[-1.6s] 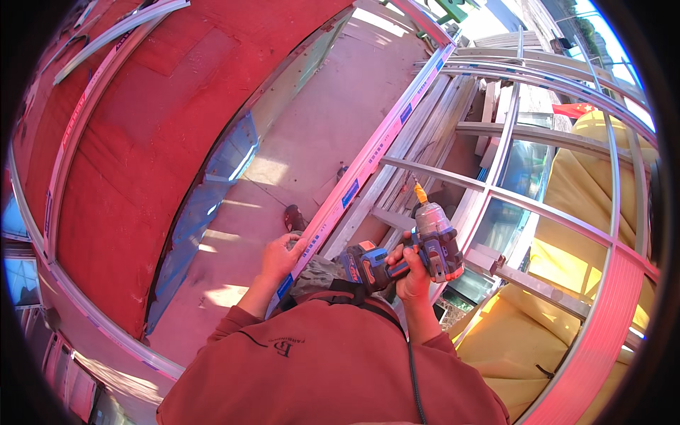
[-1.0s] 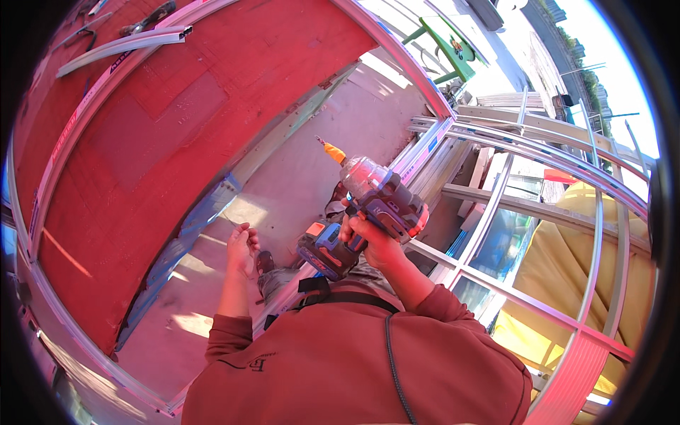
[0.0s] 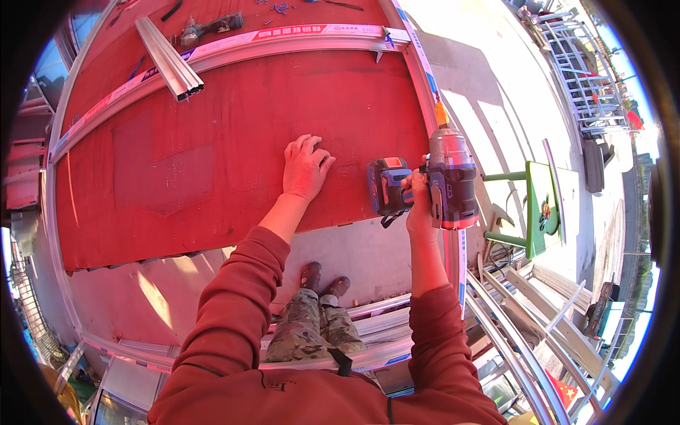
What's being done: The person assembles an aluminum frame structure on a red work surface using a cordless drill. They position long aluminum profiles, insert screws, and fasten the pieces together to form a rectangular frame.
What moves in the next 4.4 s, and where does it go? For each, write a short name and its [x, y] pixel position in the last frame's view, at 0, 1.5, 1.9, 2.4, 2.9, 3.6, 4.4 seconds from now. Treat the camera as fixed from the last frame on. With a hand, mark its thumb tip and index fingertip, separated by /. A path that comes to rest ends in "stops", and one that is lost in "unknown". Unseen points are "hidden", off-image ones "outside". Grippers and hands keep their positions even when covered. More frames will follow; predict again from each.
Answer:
cordless drill with yellow-taped bit: [441, 186] [395, 143] stops
long aluminum frame rail with printed film: [428, 90] [417, 120] [421, 126] [438, 205] [451, 204] [449, 200] [430, 177]
left hand: [330, 160]/[325, 156] [402, 61]/[388, 47] [408, 62]/[398, 48] [466, 249]/[463, 242] [461, 287]/[456, 283] [473, 298]/[477, 286] [435, 335]/[454, 321]
right hand: [413, 175]/[418, 160] [433, 227]/[433, 215] [434, 225]/[435, 213] [472, 300]/[466, 295] [445, 336]/[453, 331] [480, 324]/[474, 322] [426, 325]/[417, 308]

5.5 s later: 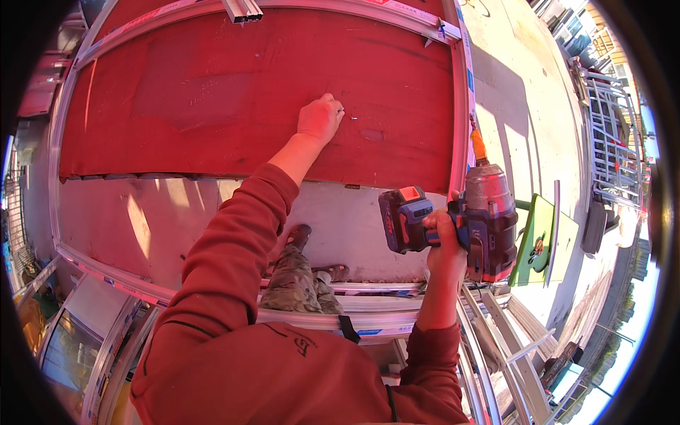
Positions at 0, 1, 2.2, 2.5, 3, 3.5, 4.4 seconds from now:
cordless drill with yellow-taped bit: [473, 223] [472, 367] [427, 380] [430, 375] [433, 370] stops
long aluminum frame rail with printed film: [464, 96] [464, 96] [444, 164] [447, 166] [442, 201] [440, 223] [463, 173]
small metal screw: [341, 110] [499, 297] [435, 338] [432, 333] [430, 329] hidden hidden
left hand: [342, 113]/[338, 110] [513, 299]/[523, 309] [407, 327]/[432, 315] [411, 324]/[429, 321] [411, 325]/[428, 321] [410, 324]/[427, 322] [409, 217]/[416, 206]
right hand: [439, 214]/[451, 193] [446, 354]/[449, 349] [408, 381]/[418, 373] [413, 376]/[418, 369] [417, 374]/[425, 367] [414, 375]/[424, 375] [418, 377]/[432, 369]

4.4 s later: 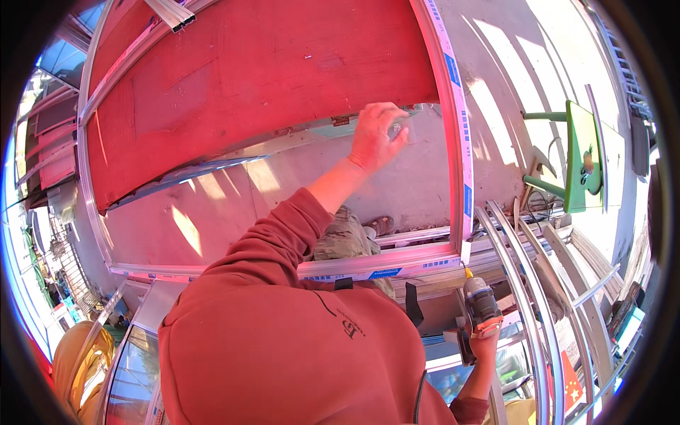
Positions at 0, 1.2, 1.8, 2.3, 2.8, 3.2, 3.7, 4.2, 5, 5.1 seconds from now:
cordless drill with yellow-taped bit: [479, 313] [395, 331] [397, 339] [427, 314] [440, 224] [428, 177] [434, 176] [431, 184] [437, 201] [437, 201]
small metal screw: [308, 56] [449, 278] [457, 302] [459, 224] [457, 193] [434, 150] [444, 155] [442, 160] [440, 183] [440, 183]
left hand: [402, 134]/[403, 119] [436, 255]/[438, 266] [448, 281]/[449, 289] [456, 274]/[457, 276] [395, 259]/[397, 247] [404, 273]/[413, 275] [409, 262]/[417, 245] [406, 260]/[417, 250] [433, 282]/[444, 284] [435, 271]/[448, 271]
right hand: [465, 328]/[480, 316] [394, 332]/[413, 318] [411, 339]/[415, 323] [418, 315]/[434, 309] [435, 226]/[443, 225] [426, 182]/[430, 182] [428, 180]/[431, 180] [428, 188]/[435, 187] [420, 213]/[419, 208] [426, 213]/[424, 200]

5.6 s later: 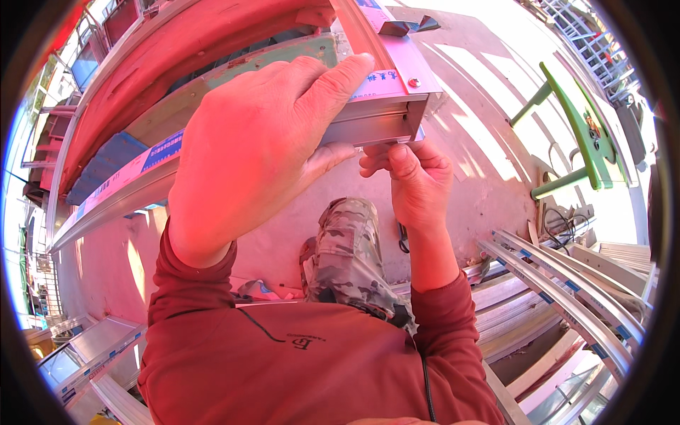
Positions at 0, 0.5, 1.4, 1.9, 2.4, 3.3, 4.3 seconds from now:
long aluminum frame rail with printed film: [382, 32] [365, 40] [410, 30] [427, 28] [372, 16] [353, 8] [351, 6]
left hand: [320, 151]/[362, 63] [316, 146]/[371, 54] [283, 146]/[302, 58] [274, 138]/[269, 71] [409, 141]/[386, 64] [367, 142]/[357, 121] [390, 141]/[349, 86]
right hand: [395, 151]/[380, 136] [380, 138]/[381, 131] [417, 59]/[385, 62] [396, 32]/[368, 32] [378, 45]/[350, 41] [376, 35]/[344, 35] [370, 38]/[343, 38]

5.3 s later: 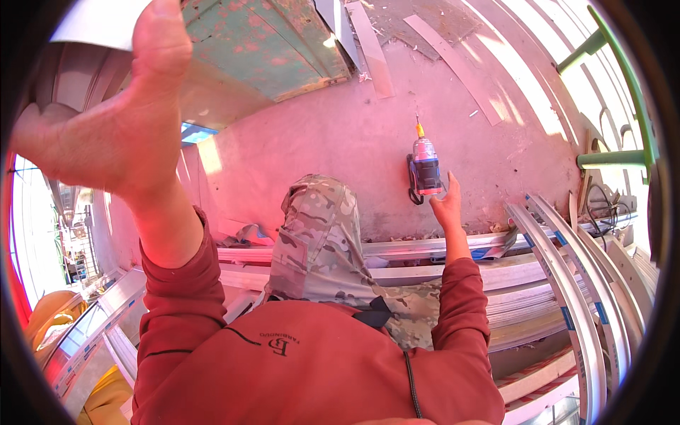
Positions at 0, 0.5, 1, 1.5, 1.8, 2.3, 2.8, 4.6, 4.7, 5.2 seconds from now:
cordless drill with yellow-taped bit: [424, 170] [419, 150] [304, 145] [304, 146] [309, 141] [297, 115] [294, 110] hidden hidden hidden
long aluminum frame rail with printed film: [96, 23] [78, 57] hidden hidden hidden [37, 123] [101, 79] hidden hidden hidden
small metal screw: [416, 110] [404, 87] [168, 82] [138, 96] [141, 96] [147, 101] hidden hidden hidden hidden
right hand: [442, 189]/[453, 174] [401, 158]/[406, 148] [267, 176]/[255, 136] [266, 171]/[254, 126] [262, 168]/[252, 124] [251, 141]/[249, 107] [246, 141]/[250, 105] [629, 270]/[630, 268] unknown

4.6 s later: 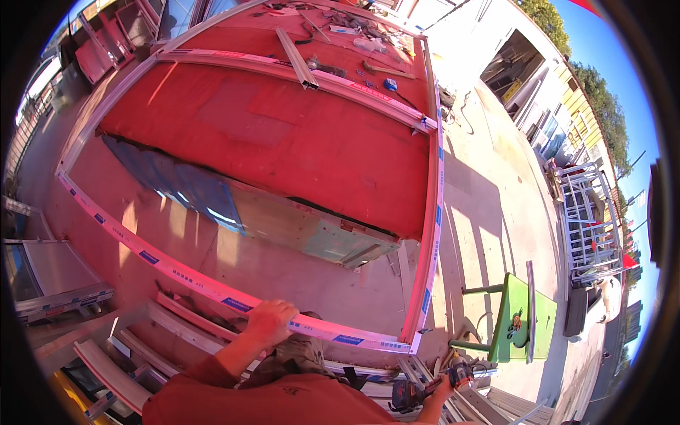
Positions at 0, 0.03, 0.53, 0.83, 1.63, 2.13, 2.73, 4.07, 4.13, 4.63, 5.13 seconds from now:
cordless drill with yellow-taped bit: [446, 382] [452, 382] [426, 216] [360, 161] [357, 168] stops
short grooved aluminum profile: [295, 56] [295, 56] [295, 56] [295, 56] [289, 54] [241, 73] [226, 103] [134, 145] [133, 147] [129, 137] [135, 151]
left hand: [292, 325]/[295, 315] [293, 326]/[296, 315] [293, 337]/[300, 325] [297, 335]/[304, 322] [199, 261]/[197, 251] [192, 199]/[193, 196] [217, 156]/[226, 171] [176, 94]/[185, 102] [175, 93]/[182, 101] [158, 96]/[167, 101] [159, 111]/[169, 118]
right hand: [442, 375]/[444, 375] [449, 375]/[450, 375] [418, 232]/[422, 224] [363, 174]/[366, 155] [309, 91]/[330, 92] [234, 147]/[244, 146] [197, 209]/[202, 214] [148, 336]/[157, 334] [150, 340]/[161, 340] [144, 283]/[156, 285] [147, 269]/[154, 285]

